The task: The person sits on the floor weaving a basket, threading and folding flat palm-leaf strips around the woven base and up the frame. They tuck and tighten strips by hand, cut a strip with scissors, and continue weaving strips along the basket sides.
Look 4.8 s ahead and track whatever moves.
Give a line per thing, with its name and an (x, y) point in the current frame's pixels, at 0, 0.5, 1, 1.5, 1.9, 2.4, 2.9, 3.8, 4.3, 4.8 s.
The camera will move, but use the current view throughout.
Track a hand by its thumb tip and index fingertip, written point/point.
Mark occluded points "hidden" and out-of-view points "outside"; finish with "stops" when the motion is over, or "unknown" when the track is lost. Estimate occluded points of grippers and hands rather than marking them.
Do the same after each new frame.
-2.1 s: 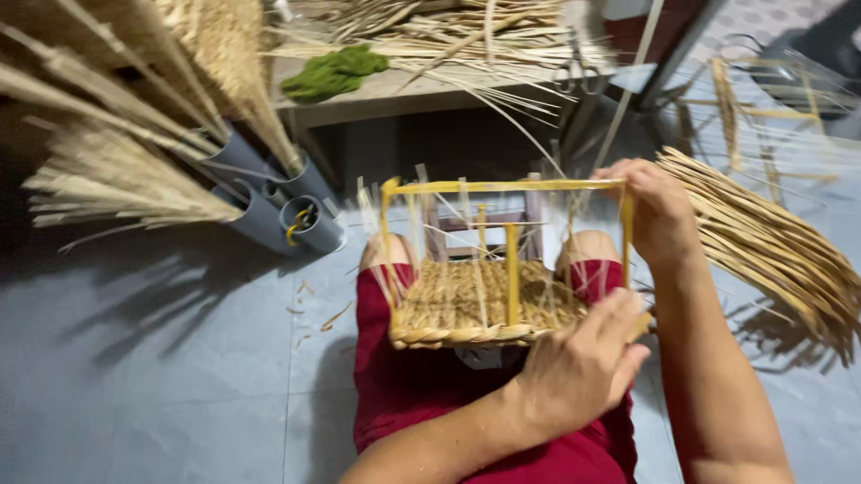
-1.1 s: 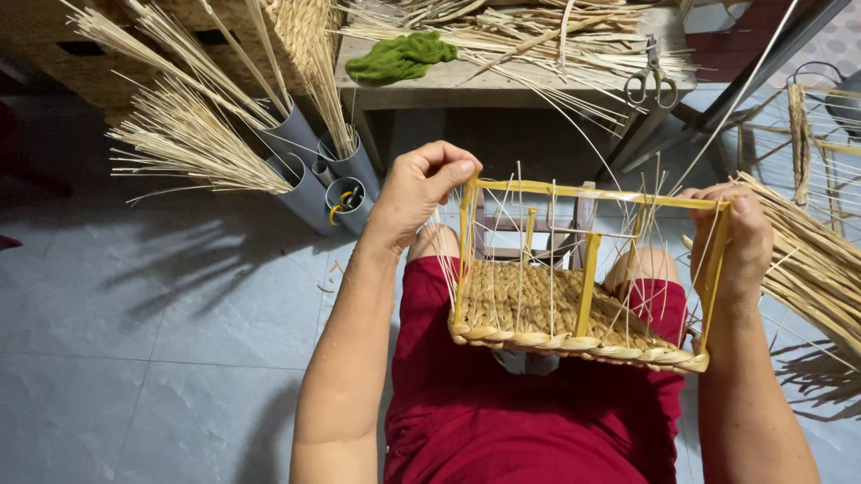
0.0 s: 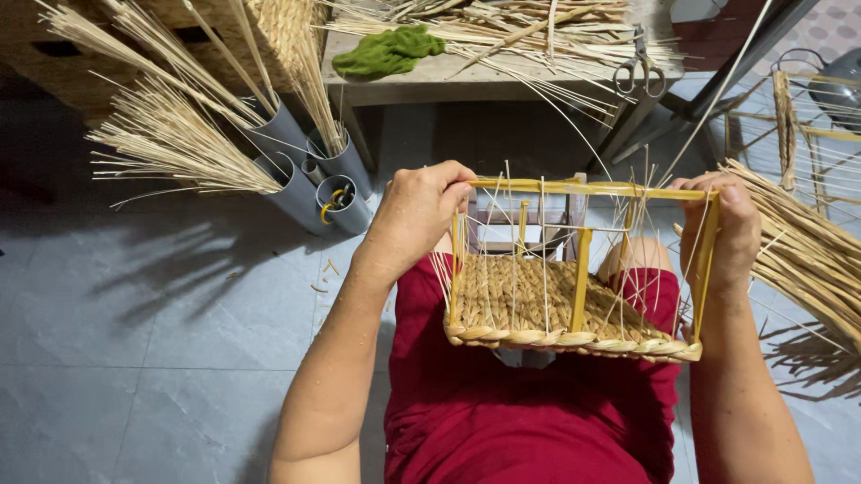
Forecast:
partly woven basket with yellow frame: (576, 280) (575, 280) (575, 279) (568, 278) (554, 279) (559, 271) (559, 272) (532, 246) (532, 217) (548, 251)
left hand: (469, 185)/(471, 175) (462, 191)/(477, 168) (444, 190)/(452, 161) (448, 186)/(456, 164) (482, 226)/(468, 208) (569, 245)/(553, 250) (587, 273)/(551, 267) (693, 285)/(678, 268) (435, 206)/(402, 197) (408, 265)/(408, 253)
right hand: (733, 192)/(703, 205) (731, 194)/(701, 205) (730, 194)/(700, 204) (726, 194)/(697, 203) (717, 195)/(686, 198) (710, 195)/(679, 195) (702, 194)/(671, 197) (723, 348)/(710, 342) (688, 271)/(671, 253) (699, 283)/(680, 276)

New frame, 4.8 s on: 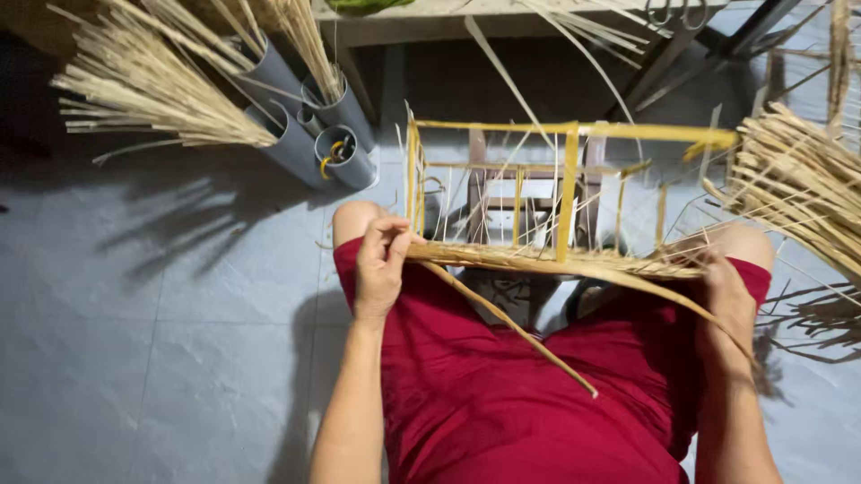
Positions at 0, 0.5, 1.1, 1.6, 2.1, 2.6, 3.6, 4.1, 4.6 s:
long flat palm-leaf strip: (632, 282) (632, 282) (560, 149) (552, 132) (609, 229) (623, 291) (625, 322) (621, 331) (632, 330)
short flat palm-leaf strip: (518, 329) (518, 329) (506, 328) (493, 341) (523, 328) (520, 306) (484, 171) (414, 151) (540, 252)
left hand: (409, 223)/(408, 210) (409, 257)/(415, 238) (420, 244)/(426, 231) (419, 236)/(426, 231) (436, 246)/(438, 236) (427, 236)/(435, 230) (441, 246)/(439, 235) (430, 240)/(429, 234) (450, 252)/(453, 245)
right hand: (720, 243)/(699, 235) (715, 286)/(769, 250) (529, 287)/(509, 265) (427, 256)/(410, 237) (545, 256)/(541, 235) (733, 291)/(701, 298) (476, 267)/(463, 247) (453, 256)/(434, 222) (495, 243)/(494, 230)

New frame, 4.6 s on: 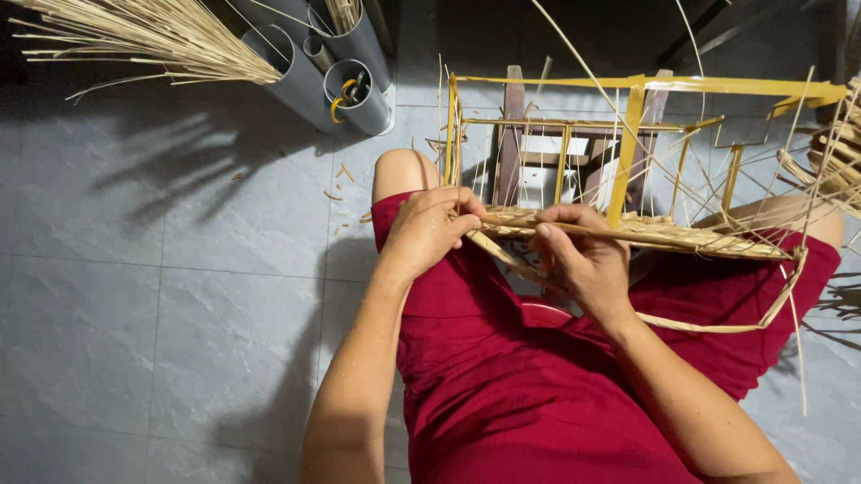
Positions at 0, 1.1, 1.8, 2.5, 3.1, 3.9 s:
long flat palm-leaf strip: (679, 325) (638, 298) (625, 111) (619, 153) (608, 169) (662, 276)
short flat palm-leaf strip: (585, 231) (581, 242) (575, 262) (570, 282) (548, 271) (553, 277)
left hand: (478, 221)/(481, 214) (473, 208)/(470, 206) (478, 215)/(474, 205) (473, 194)/(479, 192) (491, 219)/(492, 214) (480, 210)/(481, 211)
right hand: (533, 218)/(532, 202) (721, 344)/(716, 310) (521, 250)/(508, 214) (535, 235)/(514, 178) (562, 219)/(555, 186) (679, 252)/(653, 247)

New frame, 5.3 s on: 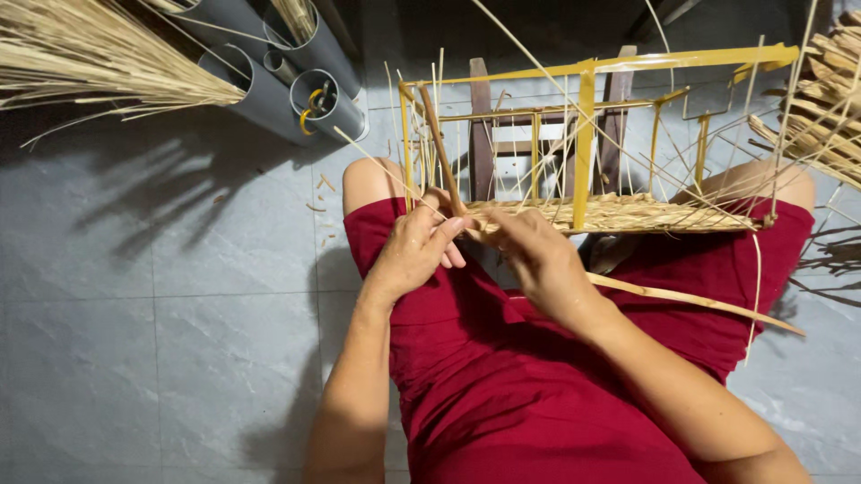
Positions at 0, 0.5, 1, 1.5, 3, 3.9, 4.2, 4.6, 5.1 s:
partly woven basket with yellow frame: (581, 156) (580, 153) (581, 151) (583, 152) (563, 181) (556, 193) (556, 194) (568, 168) (582, 157)
long flat palm-leaf strip: (646, 292) (657, 304) (649, 305) (655, 304) (610, 277) stops
short flat palm-leaf strip: (441, 151) (520, 200) (557, 187) (529, 233) (553, 229) stops
thin pale stick: hidden hidden hidden hidden hidden hidden hidden outside (402, 101)
left hand: (461, 217)/(461, 212) (477, 215)/(477, 209) (493, 228)/(494, 212) (471, 216)/(476, 210) (431, 92)/(427, 85) (477, 132)/(477, 139) (477, 122)/(472, 128) (401, 2)/outside (448, 243)/(481, 227)
right hand: (502, 247)/(488, 202) (503, 208)/(496, 180) (503, 208)/(506, 193) (542, 244)/(550, 236) (770, 208)/(762, 201) (764, 223)/(755, 219) (760, 224)/(749, 218) (765, 202)/(758, 195) (768, 264)/(773, 226)

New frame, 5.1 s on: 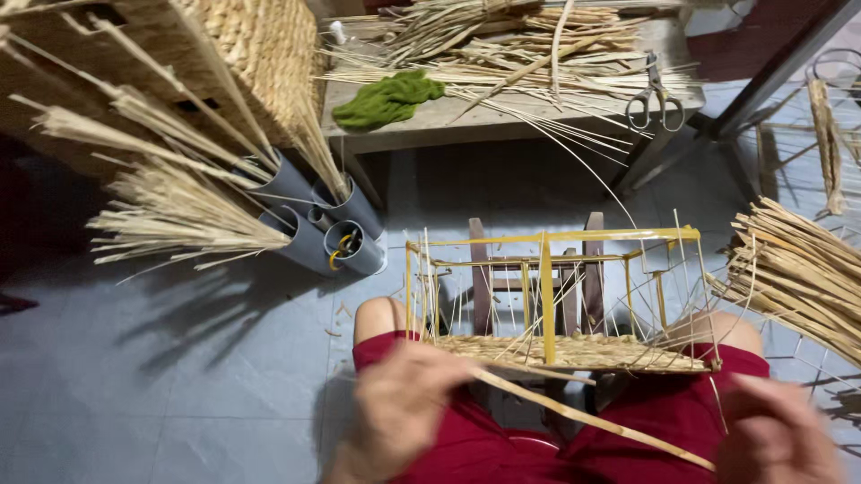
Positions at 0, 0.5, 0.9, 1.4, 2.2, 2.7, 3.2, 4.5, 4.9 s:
thin pale stick: (410, 254) (350, 418) (801, 324) hidden hidden hidden hidden hidden hidden
left hand: (437, 378)/(463, 366) (483, 379)/(485, 371) (368, 325)/(375, 310) (372, 88)/(373, 81) (287, 260)/(289, 249) (302, 377)/(303, 364) (431, 395)/(431, 380) (473, 380)/(470, 374) (475, 376)/(471, 368)
right hand: (745, 412)/(742, 374) (715, 332)/(713, 312) outside/(830, 322) (818, 349)/(806, 340) (781, 258)/(790, 245) (820, 231)/(825, 221) unknown

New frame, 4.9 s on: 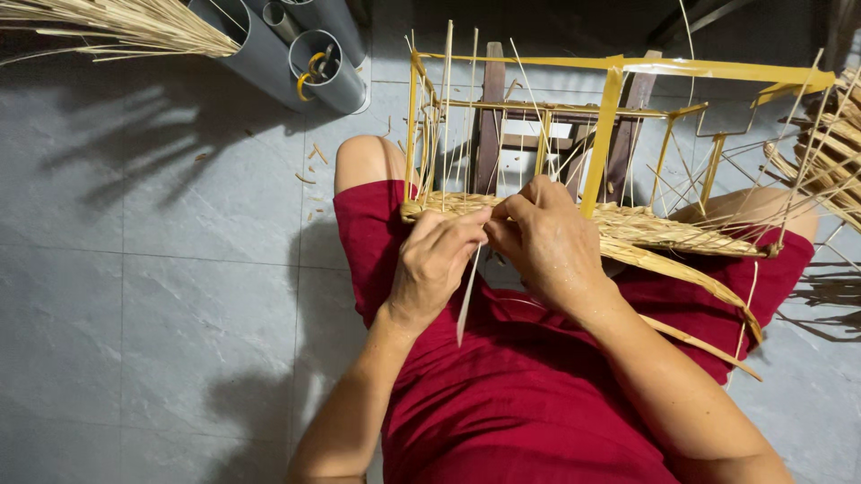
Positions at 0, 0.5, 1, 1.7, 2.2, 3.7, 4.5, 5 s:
long flat palm-leaf strip: (673, 332) (667, 329) (577, 255) (689, 327) (687, 337) (673, 272) (571, 267) (527, 252)
wide flat palm-leaf strip: (659, 263) (646, 256) (610, 231) (598, 275) (659, 212) (544, 267) (719, 275) (688, 237)
left hand: (478, 240)/(477, 232) (483, 218)/(477, 210) (496, 233)/(495, 215) (477, 239)/(485, 226) (495, 215)/(496, 207) (509, 227)/(486, 211) (518, 242)/(527, 221) (507, 232)/(506, 219)
right hand: (490, 227)/(506, 216) (530, 279)/(541, 261) (607, 232)/(598, 210) (508, 216)/(514, 207) (579, 232)/(557, 223) (543, 283)/(548, 266) (585, 250)/(570, 223) (530, 249)/(552, 238)

